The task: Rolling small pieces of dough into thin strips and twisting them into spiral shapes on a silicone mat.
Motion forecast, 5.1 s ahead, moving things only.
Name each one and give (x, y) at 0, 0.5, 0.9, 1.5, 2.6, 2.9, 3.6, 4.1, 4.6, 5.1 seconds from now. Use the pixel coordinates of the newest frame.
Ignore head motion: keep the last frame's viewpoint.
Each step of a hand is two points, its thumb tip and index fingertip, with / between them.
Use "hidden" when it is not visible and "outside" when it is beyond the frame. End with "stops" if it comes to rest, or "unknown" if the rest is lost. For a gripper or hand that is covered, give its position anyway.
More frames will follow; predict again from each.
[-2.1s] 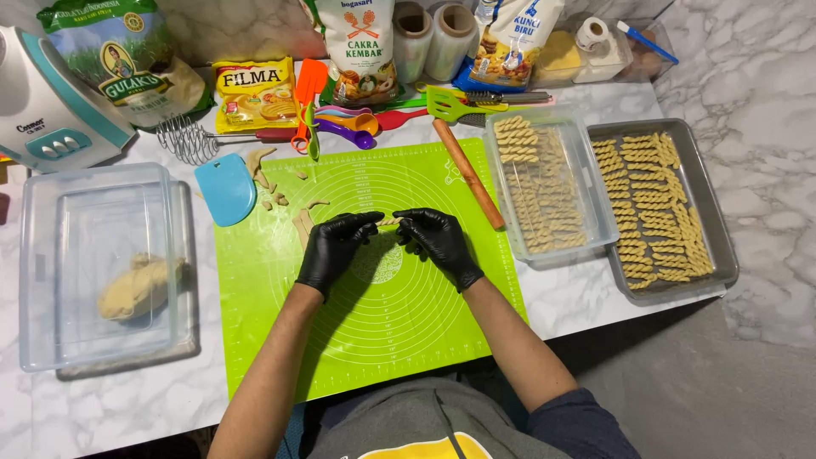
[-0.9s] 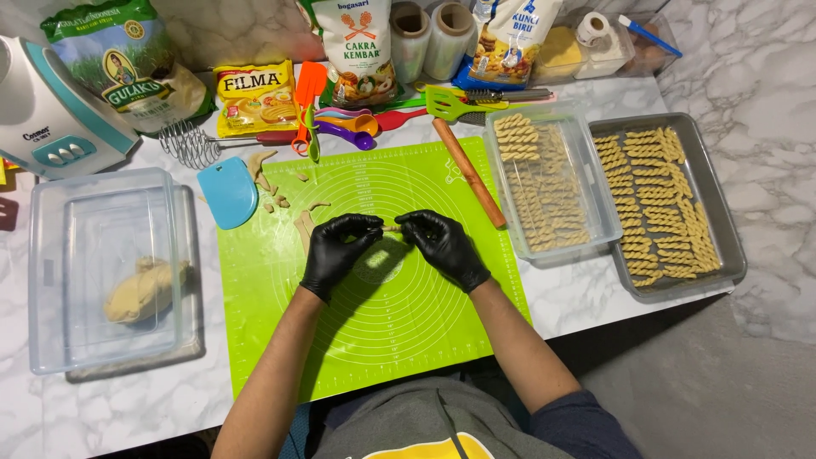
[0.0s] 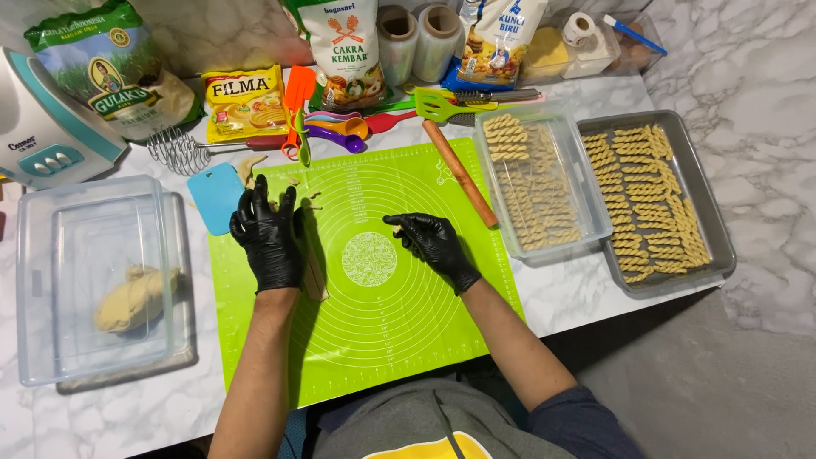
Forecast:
twisted dough piece: (394, 229) (387, 234) (404, 226) (511, 166) stops
dough strip: (311, 274) (311, 274) (311, 274) (311, 274) (311, 274) (311, 274) (311, 274) (311, 274) (316, 269) (348, 219)
left hand: (297, 211)/(292, 196) (377, 242)/(384, 228) (378, 241)/(386, 225) (304, 228)/(298, 219) (320, 206)/(318, 203) (300, 204)/(299, 194) (281, 205)/(280, 187) (302, 223)/(292, 215) (338, 233)/(334, 214) (323, 219)/(328, 213)
right hand: (399, 220)/(390, 218) (382, 238)/(383, 204) (408, 225)/(403, 213) (519, 168)/(512, 155) (371, 249)/(368, 234) (342, 233)/(338, 212) (351, 222)/(342, 213) (352, 224)/(341, 215) (325, 277)/(320, 246) (393, 214)/(390, 206)

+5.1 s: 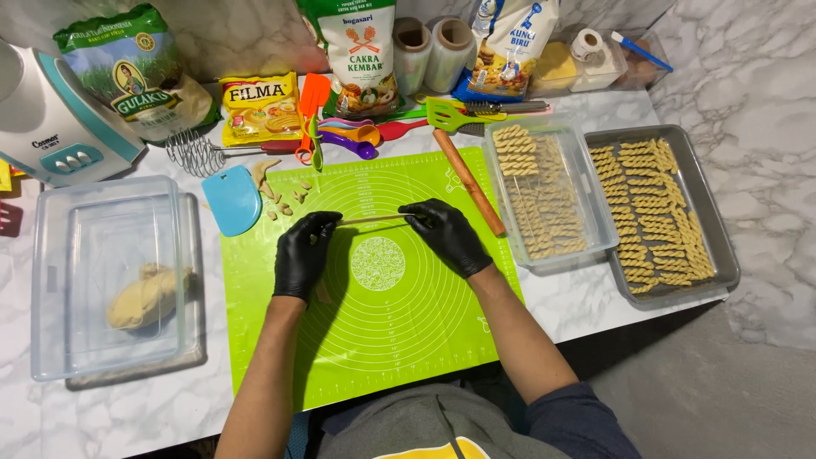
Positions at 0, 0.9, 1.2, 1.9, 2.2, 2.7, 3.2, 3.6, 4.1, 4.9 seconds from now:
dough strip: (372, 221) (386, 235) (385, 232) (382, 225) (380, 232) (381, 229) (385, 235) (382, 239) (386, 232) (381, 239)
left hand: (334, 223)/(339, 217) (361, 274)/(341, 234) (392, 265)/(379, 229) (388, 265)/(381, 226) (381, 262)/(373, 226) (369, 259)/(358, 222) (376, 281)/(355, 242) (342, 247)/(352, 214) (337, 254)/(342, 242) (348, 231)/(350, 202)
right hand: (404, 219)/(400, 211) (419, 249)/(413, 220) (390, 260)/(387, 223) (382, 262)/(379, 224) (383, 258)/(380, 217) (399, 246)/(399, 204) (406, 236)/(405, 197) (423, 272)/(411, 244) (426, 224)/(428, 224) (424, 270)/(411, 245)

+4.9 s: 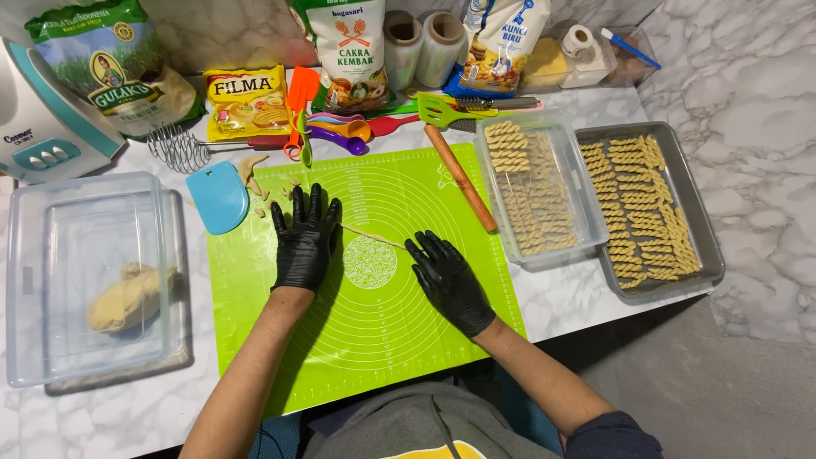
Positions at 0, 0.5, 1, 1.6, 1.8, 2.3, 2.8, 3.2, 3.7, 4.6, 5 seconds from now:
dough strip: (372, 237) (380, 229) (379, 225) (376, 227) (380, 226) (386, 230) (375, 225) (363, 218) (370, 218) (378, 224) (379, 229)
left hand: (339, 229)/(340, 200) (331, 252)/(337, 242) (360, 260)/(335, 226) (325, 218)/(320, 214) (329, 218)/(324, 213) (386, 230)/(387, 221) (378, 216)/(376, 208) (351, 216)/(355, 205) (361, 223)/(361, 207) (368, 231)/(366, 213) (372, 233)/(375, 226)
right hand: (416, 269)/(403, 244) (416, 224)/(424, 223) (408, 237)/(408, 197) (426, 239)/(428, 235) (428, 234)/(427, 229) (401, 236)/(395, 228) (358, 251)/(366, 185) (385, 218)/(377, 209) (389, 213)/(384, 209) (391, 211)/(393, 224) (374, 237)/(374, 226)

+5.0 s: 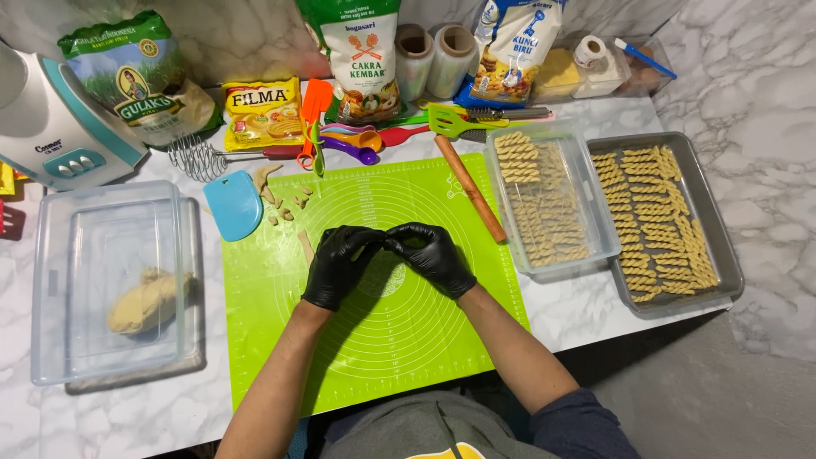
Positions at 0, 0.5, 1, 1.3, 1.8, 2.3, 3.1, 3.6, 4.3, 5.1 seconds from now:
dough strip: (386, 238) (396, 230) (395, 240) (383, 228) (415, 230) (510, 183) (521, 186) stops
dough strip: (306, 246) (306, 246) (306, 246) (306, 246) (306, 246) (306, 246) (314, 273) (316, 274) (369, 237) (367, 240)
left hand: (380, 242)/(383, 235) (305, 215)/(301, 200) (384, 242)/(387, 229) (373, 235)/(373, 218) (370, 238)/(383, 229) (319, 241)/(311, 221) (301, 232)/(295, 233) (309, 238)/(303, 235) (336, 240)/(341, 232) (366, 251)/(356, 217)
right hand: (382, 247)/(381, 236) (402, 223)/(391, 222) (385, 243)/(386, 201) (383, 234)/(384, 213) (413, 230)/(408, 219) (517, 183)/(513, 171) (542, 189)/(537, 175) (367, 266)/(364, 261) (400, 237)/(393, 228) (373, 244)/(370, 206)

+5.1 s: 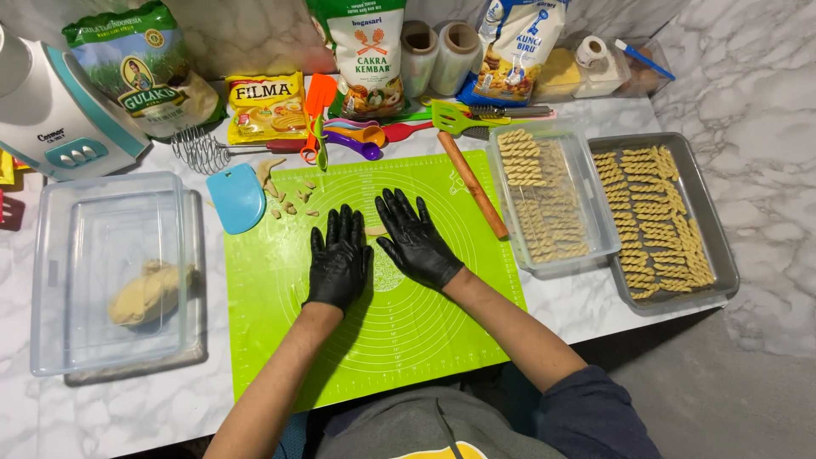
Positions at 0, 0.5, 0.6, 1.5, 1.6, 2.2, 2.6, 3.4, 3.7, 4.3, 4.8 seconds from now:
dough strip: (375, 233) (380, 249) (377, 244) (369, 233) (370, 231) (370, 240) (376, 238) (372, 241) (377, 243) (382, 232) (378, 237)
left hand: (370, 247)/(360, 213) (390, 297)/(382, 258) (386, 273)/(378, 236) (368, 256)/(354, 219) (370, 269)/(353, 232) (343, 233)/(346, 218) (339, 260)/(344, 246) (356, 241)/(359, 208) (336, 229)/(338, 219) (375, 277)/(347, 238) (372, 245)/(367, 210)
right hand: (377, 239)/(374, 201) (393, 278)/(384, 243) (378, 271)/(372, 234) (379, 227)/(371, 191) (383, 227)/(379, 190) (405, 271)/(397, 254) (408, 230)/(408, 229) (396, 289)/(387, 253) (414, 260)/(418, 255) (407, 230)/(402, 204) (389, 267)/(383, 228)

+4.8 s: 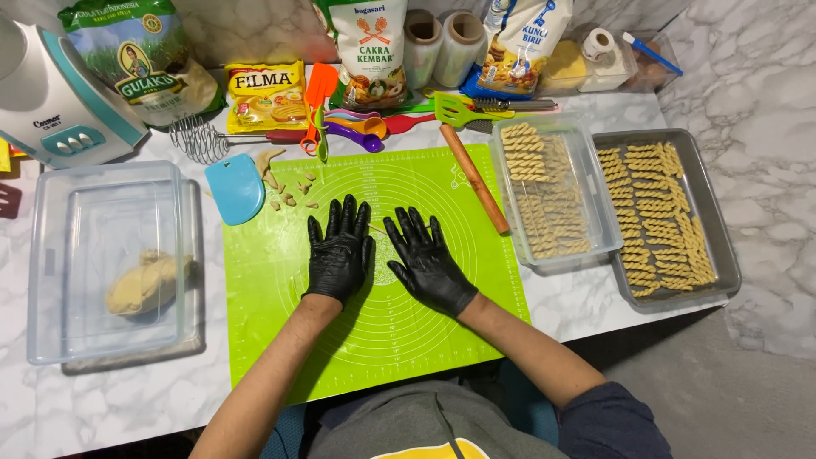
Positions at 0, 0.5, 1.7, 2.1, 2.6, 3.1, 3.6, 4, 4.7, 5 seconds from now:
dough strip: (377, 231) (382, 234) (385, 222) (382, 226) (389, 222) (384, 215) (368, 206) (372, 206) (374, 211) (382, 211)
left hand: (372, 239)/(367, 203) (351, 229)/(349, 198) (348, 238)/(347, 202) (331, 213)/(331, 203) (355, 211)/(354, 203) (388, 217)/(389, 209) (355, 203)/(354, 194) (355, 211)/(363, 201) (361, 217)/(365, 199) (367, 219)/(375, 204)
right hand: (389, 261)/(383, 221) (422, 261)/(411, 239) (417, 242)/(414, 202) (430, 244)/(429, 238) (425, 217)/(419, 211) (384, 210)/(383, 191) (376, 213)/(376, 181) (389, 210)/(386, 194) (388, 217)/(387, 202) (394, 202)/(393, 221)

